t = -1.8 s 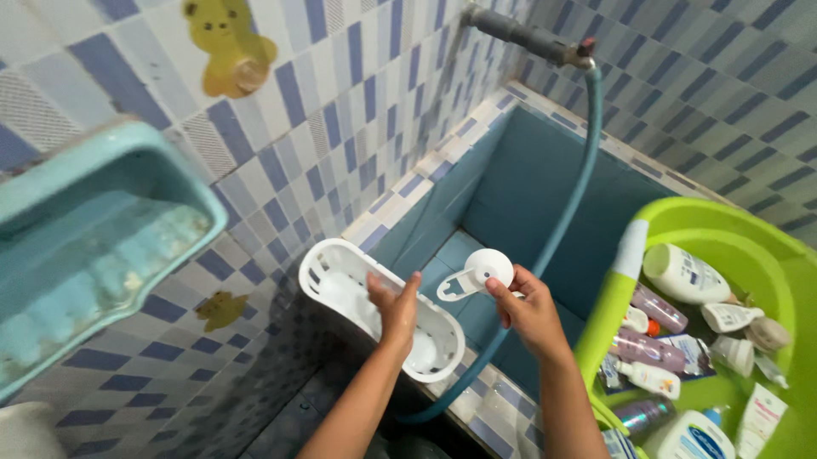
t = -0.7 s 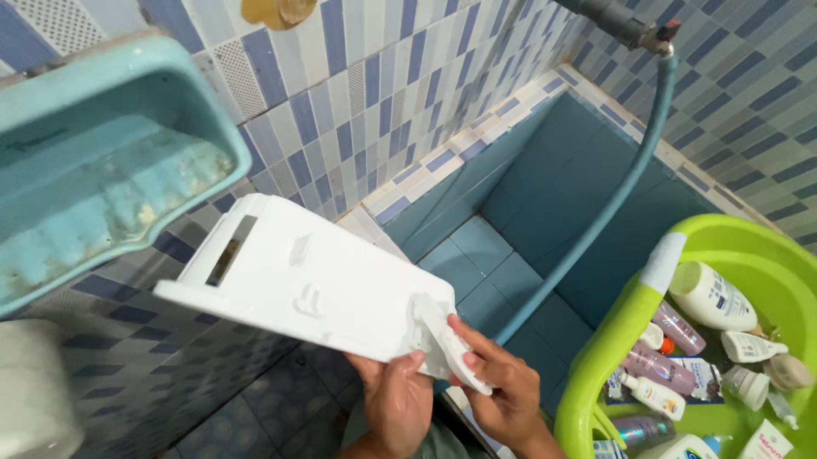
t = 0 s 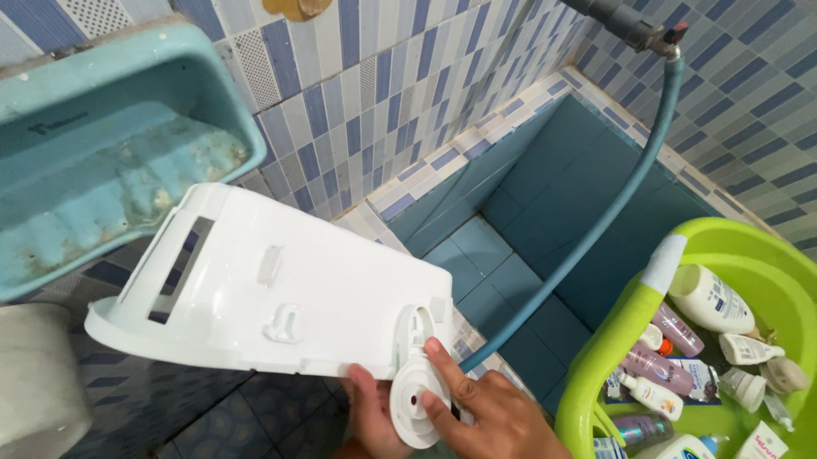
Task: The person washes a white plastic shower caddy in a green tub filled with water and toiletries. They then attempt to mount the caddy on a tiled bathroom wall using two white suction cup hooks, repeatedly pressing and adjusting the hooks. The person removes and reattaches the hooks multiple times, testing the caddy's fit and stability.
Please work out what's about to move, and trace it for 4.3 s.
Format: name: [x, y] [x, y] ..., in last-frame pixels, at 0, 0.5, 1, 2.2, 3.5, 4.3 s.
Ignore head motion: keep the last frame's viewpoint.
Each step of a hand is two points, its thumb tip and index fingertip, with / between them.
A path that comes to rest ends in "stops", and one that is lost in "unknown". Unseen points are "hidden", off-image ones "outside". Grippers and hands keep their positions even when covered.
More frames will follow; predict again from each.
white plastic shower caddy: [287, 291] [324, 284] [324, 290] [313, 289] [391, 310] [385, 288]
white suction cup hook: [417, 385] [412, 402] [413, 415] [375, 417] [451, 280] [460, 274]
small white screw cap: hidden [471, 430] [474, 384] [440, 366] hidden [525, 362]
left hand: [349, 366]/[374, 324] [403, 374]/[404, 360] [379, 356]/[411, 342] [306, 351]/[399, 316] [438, 303]/[434, 282] [437, 293]/[429, 255]
right hand: [443, 411]/[434, 397] [427, 454]/[435, 375] [411, 405]/[424, 324] [387, 420]/[402, 348] [455, 307]/[445, 298] [522, 358]/[515, 338]

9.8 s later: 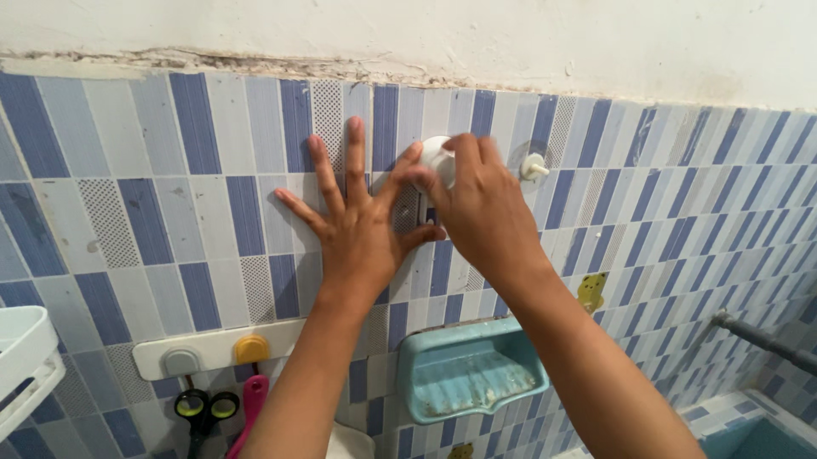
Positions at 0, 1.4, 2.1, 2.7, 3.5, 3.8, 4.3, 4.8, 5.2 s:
right hand: [427, 178]/[453, 159] [430, 170]/[441, 158] [426, 183]/[456, 136] [430, 200]/[425, 145] [435, 188]/[429, 159] [434, 183]/[436, 167] [441, 205]/[427, 169] [427, 184]/[430, 145] [419, 194]/[455, 136]

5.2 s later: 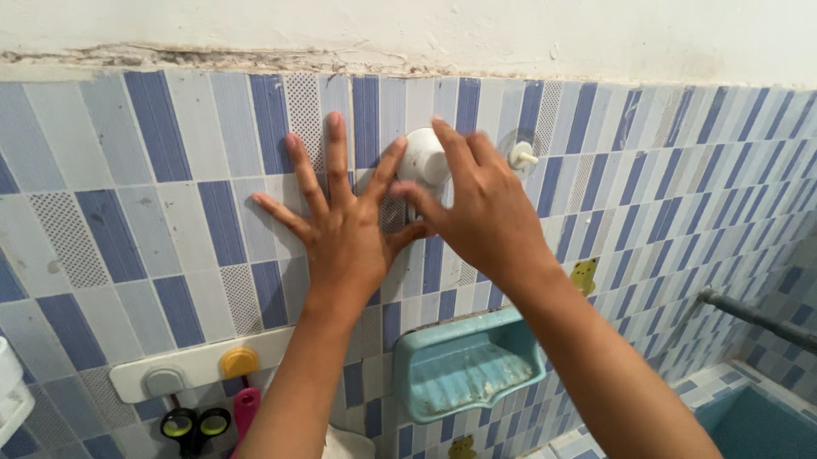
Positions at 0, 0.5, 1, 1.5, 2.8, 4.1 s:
white suction cup hook: [423, 162] [420, 163] [420, 161] [418, 176] [420, 174] [544, 349]
left hand: [439, 235]/[402, 150] [441, 236]/[398, 146] [448, 251]/[397, 145] [444, 220]/[402, 137] [446, 223]/[392, 144] [533, 374]/[539, 336]
right hand: [406, 191]/[441, 128] [428, 199]/[401, 147] [422, 180]/[413, 155] [421, 184]/[413, 150] [427, 174]/[434, 158] [551, 304]/[546, 300]

